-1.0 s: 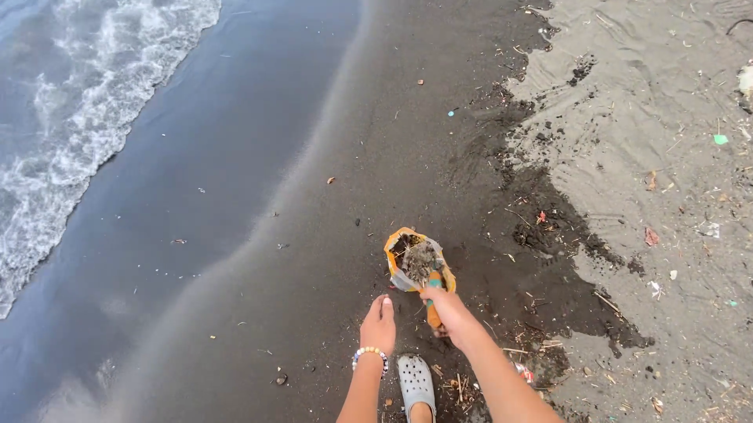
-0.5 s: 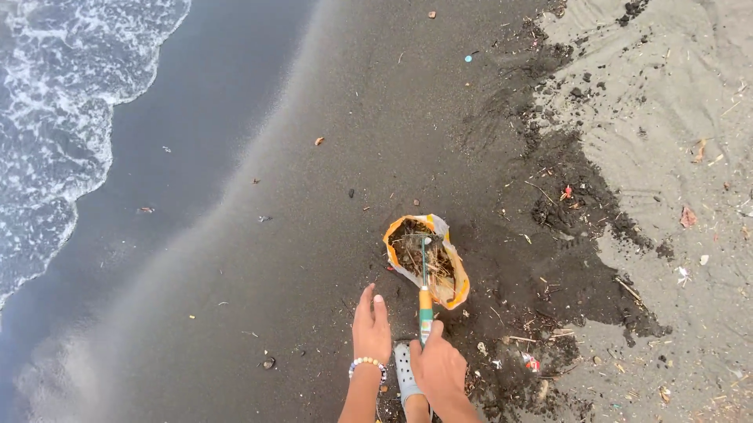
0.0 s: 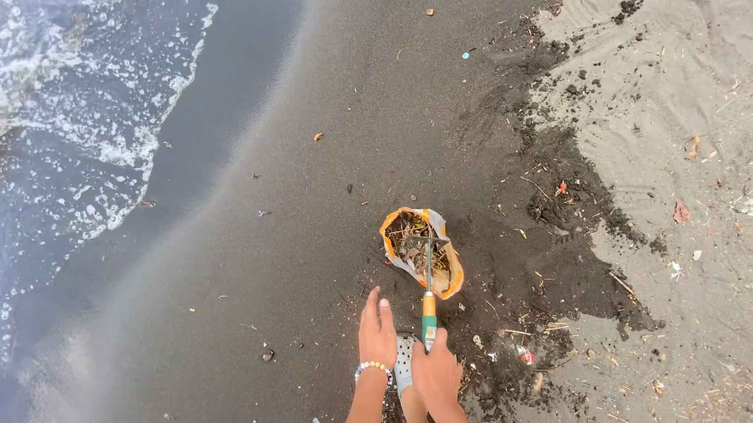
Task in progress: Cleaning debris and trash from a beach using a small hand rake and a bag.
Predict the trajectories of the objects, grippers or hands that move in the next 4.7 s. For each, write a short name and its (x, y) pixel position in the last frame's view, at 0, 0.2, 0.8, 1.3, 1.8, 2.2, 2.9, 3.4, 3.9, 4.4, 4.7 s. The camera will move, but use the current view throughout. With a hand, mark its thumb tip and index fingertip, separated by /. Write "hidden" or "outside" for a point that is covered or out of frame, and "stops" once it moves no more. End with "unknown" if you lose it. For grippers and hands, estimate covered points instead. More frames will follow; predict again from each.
small hand rake with orange and green handle: (429, 301) (434, 304) (536, 361) outside outside outside hidden hidden hidden outside outside
left hand: (381, 304)/(375, 290) (379, 312)/(371, 298) (393, 378)/(375, 349) outside unknown
right hand: (416, 347)/(434, 342) (430, 345)/(436, 348) (525, 408)/(531, 404) outside outside outside unknown

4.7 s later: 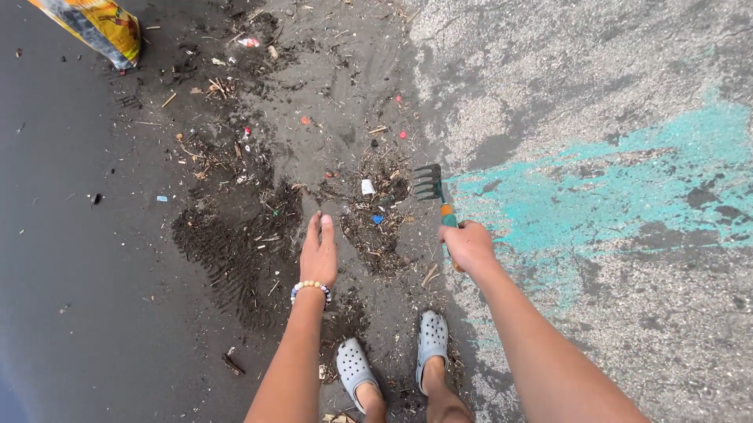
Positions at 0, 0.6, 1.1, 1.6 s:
small hand rake with orange and green handle: (446, 210) (426, 239) (423, 260) (394, 247)
short wooden stick: (429, 275) (429, 275) (429, 275) (394, 285)
left hand: (328, 221)/(317, 214) (343, 232)/(343, 230) (351, 236)/(349, 236) (352, 236)/(349, 237)
right hand: (443, 237)/(452, 242) (423, 249)/(432, 259) (412, 270)/(427, 272) (388, 266)/(401, 261)

